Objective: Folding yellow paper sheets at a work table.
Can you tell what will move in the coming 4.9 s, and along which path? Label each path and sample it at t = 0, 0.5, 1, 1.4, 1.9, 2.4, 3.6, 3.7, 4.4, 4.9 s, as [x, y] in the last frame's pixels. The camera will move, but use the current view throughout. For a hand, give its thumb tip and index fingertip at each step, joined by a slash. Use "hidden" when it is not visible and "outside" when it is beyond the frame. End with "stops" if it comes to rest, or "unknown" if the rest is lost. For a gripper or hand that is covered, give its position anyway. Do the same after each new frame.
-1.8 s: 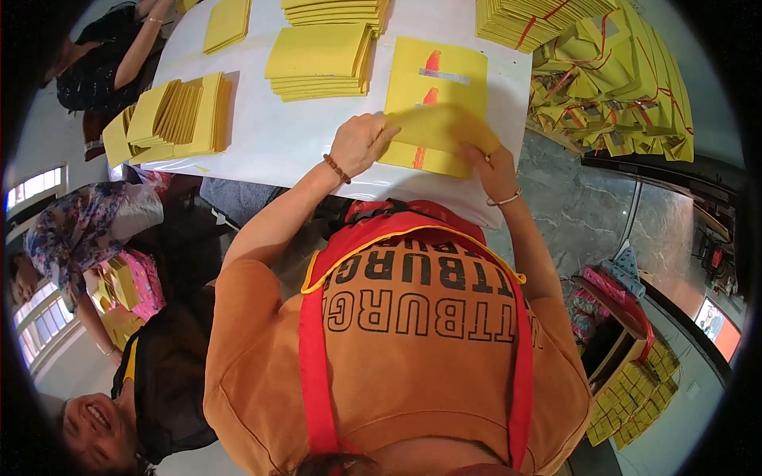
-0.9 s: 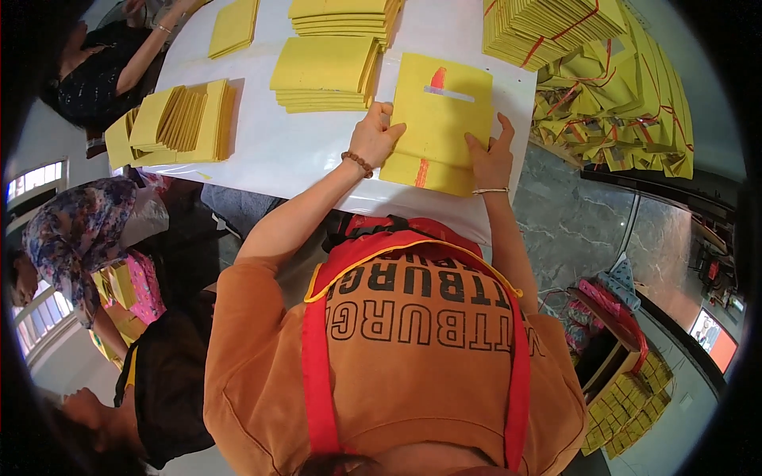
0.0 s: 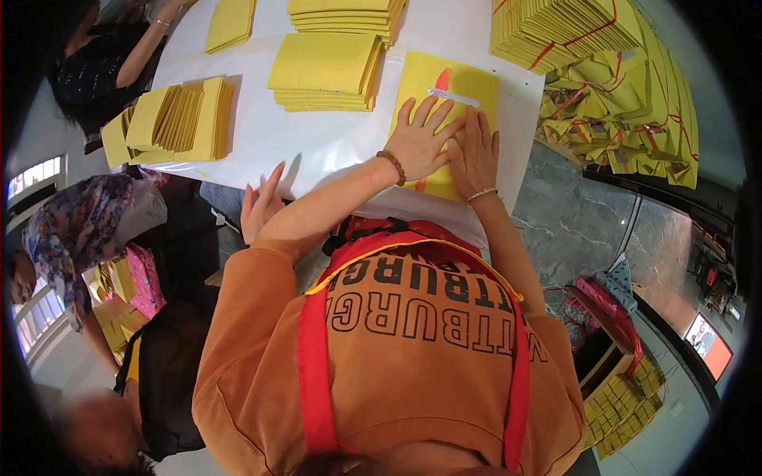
yellow paper sheet: [441, 136] [440, 130] [442, 113] [322, 66] stops
left hand: [450, 147]/[459, 117] [433, 163]/[453, 134] [431, 116]/[442, 97] [321, 74]/[343, 52] [327, 95]/[348, 59] [318, 102]/[343, 58] [410, 169]/[408, 164] [410, 168]/[408, 162] [411, 161]/[407, 158] [409, 154]/[405, 158]
right hand: [445, 142]/[462, 111] [456, 137]/[467, 110] [525, 138]/[543, 116] [500, 147]/[505, 129] [448, 145]/[457, 117] [457, 155]/[462, 130] [478, 152]/[463, 157] [481, 152]/[464, 157] [487, 149]/[464, 156] [490, 157]/[463, 144]

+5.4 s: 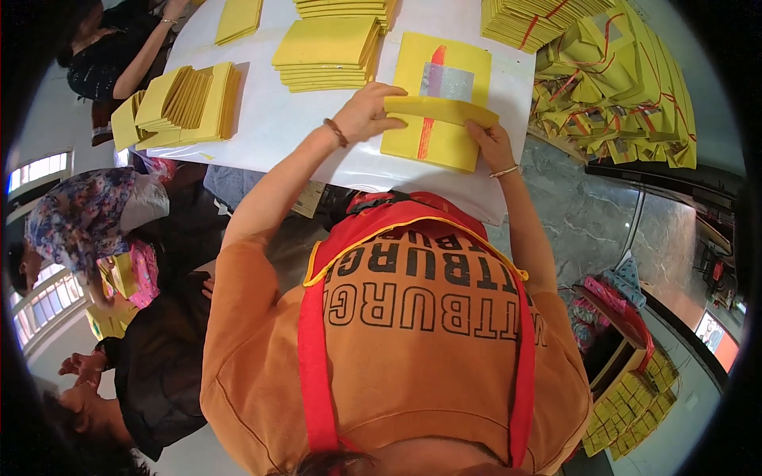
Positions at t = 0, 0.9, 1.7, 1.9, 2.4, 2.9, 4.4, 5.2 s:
yellow paper sheet: [439, 105] [437, 108] [436, 109] [438, 106] [436, 106] [437, 104] [338, 40] [329, 39]
left hand: [401, 122]/[408, 104] [403, 111]/[399, 115] [399, 111]/[383, 94] [441, 119]/[445, 87] [441, 132]/[446, 105] [432, 122]/[434, 90] [324, 60]/[346, 37] [358, 80]/[374, 43]
right hand: [467, 126]/[463, 116] [466, 124]/[470, 123] [470, 121]/[492, 107] [470, 121]/[490, 106] [431, 135]/[435, 102] [429, 132]/[436, 99] [515, 121]/[514, 109] [452, 135]/[455, 119]

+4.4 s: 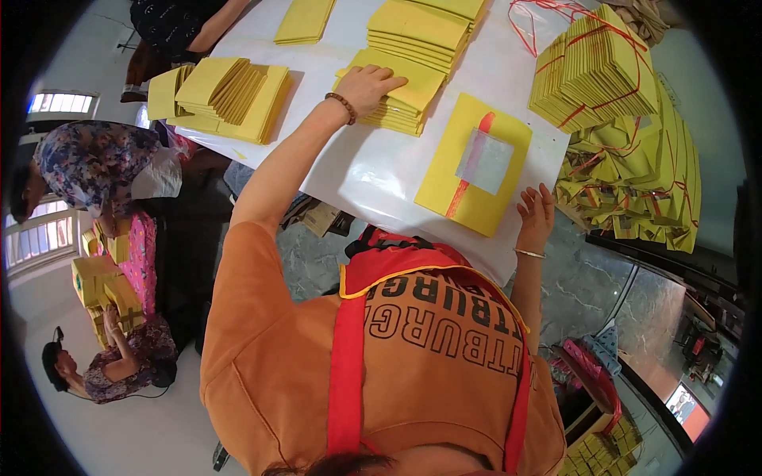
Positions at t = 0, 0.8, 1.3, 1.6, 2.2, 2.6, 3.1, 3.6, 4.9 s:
yellow paper sheet: [474, 164] [474, 164] [474, 164] [475, 163] [471, 164] [472, 170] [473, 180] [474, 171] [473, 169]
left hand: [378, 94]/[404, 78] [409, 126]/[435, 96] [438, 207]/[439, 199] [439, 198]/[437, 195] [444, 171]/[443, 176] [435, 174]/[454, 165] [439, 185]/[438, 177] [448, 161]/[438, 156] [471, 186]/[484, 160]
right hand: [539, 196]/[540, 184] [480, 198]/[486, 183] [487, 195]/[486, 189] [491, 193]/[487, 188] [484, 199]/[487, 181] [490, 199]/[490, 184] [490, 214]/[492, 203] [503, 189]/[521, 174] [471, 183]/[489, 160]

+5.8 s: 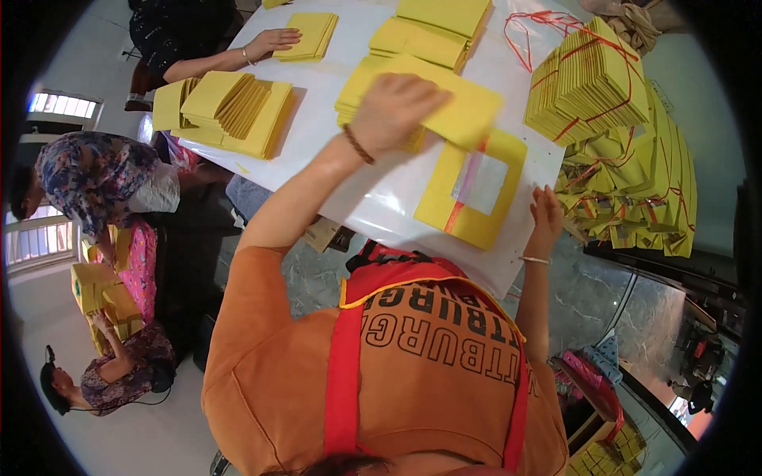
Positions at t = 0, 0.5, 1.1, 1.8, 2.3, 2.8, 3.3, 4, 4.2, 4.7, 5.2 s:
yellow paper sheet: [429, 101] [393, 97] [389, 105] hidden hidden hidden hidden hidden hidden hidden hidden
stack of folded yellow papers: [383, 109] [391, 110] [387, 114] [373, 142] [376, 137] [375, 153] [366, 193] [360, 216] [363, 220] [370, 204] [368, 205]
left hand: [427, 114]/[445, 98] [380, 128]/[390, 97] [365, 106]/[368, 108] [348, 176]/[343, 129] [351, 166]/[340, 121] [256, 131]/[303, 100] [327, 158]/[341, 150] [325, 177]/[342, 164] [333, 191]/[348, 171] [320, 177]/[324, 166] [304, 172]/[311, 167]
right hand: [541, 198]/[543, 186] [398, 115]/[418, 104] [401, 122]/[418, 102] [399, 175]/[405, 122] [392, 160]/[403, 120] [404, 182]/[408, 144] [403, 204]/[409, 156] [403, 227]/[403, 175] [403, 229]/[404, 178] [408, 223]/[409, 175] [410, 229]/[406, 194]

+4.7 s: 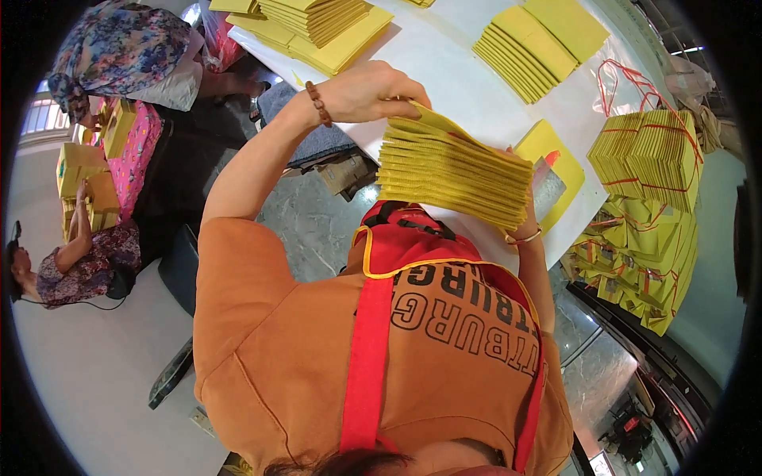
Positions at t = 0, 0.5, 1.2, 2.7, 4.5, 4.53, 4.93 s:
stack of folded yellow papers: [456, 168] [450, 168] [460, 184] [465, 184] [417, 127] [421, 127] [440, 108]
left hand: [418, 118]/[421, 108] [402, 105]/[408, 103] [409, 142]/[441, 110] [423, 125]/[441, 94] [390, 147]/[391, 108] [391, 147]/[392, 106] [388, 119]/[375, 55]
right hand: [475, 201]/[493, 156] [467, 207]/[475, 173] [478, 226]/[487, 191] [483, 230]/[491, 190] [411, 147]/[414, 83] [411, 145]/[413, 83] [450, 130]/[463, 80]

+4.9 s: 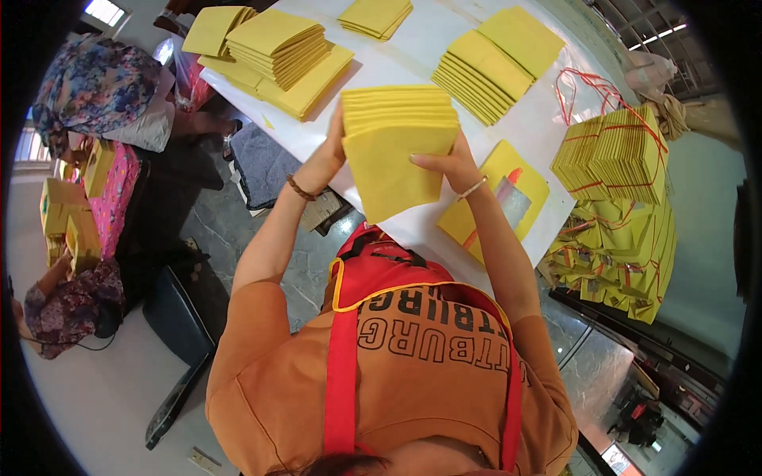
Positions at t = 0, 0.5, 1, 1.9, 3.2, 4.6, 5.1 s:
stack of folded yellow papers: [399, 143] [406, 147] [455, 152] [460, 180] [454, 178] [426, 104] [442, 97]
left hand: [350, 159]/[335, 95] [388, 198]/[365, 118] [404, 136]/[400, 96] [434, 162]/[445, 117] [454, 174]/[441, 138] [413, 106]/[410, 100] [431, 92]/[424, 97]
right hand: [409, 164]/[419, 112] [407, 193]/[408, 149] [463, 157]/[442, 135] [481, 179]/[450, 156] [487, 184]/[450, 159] [482, 102]/[474, 108] [467, 109]/[475, 117]

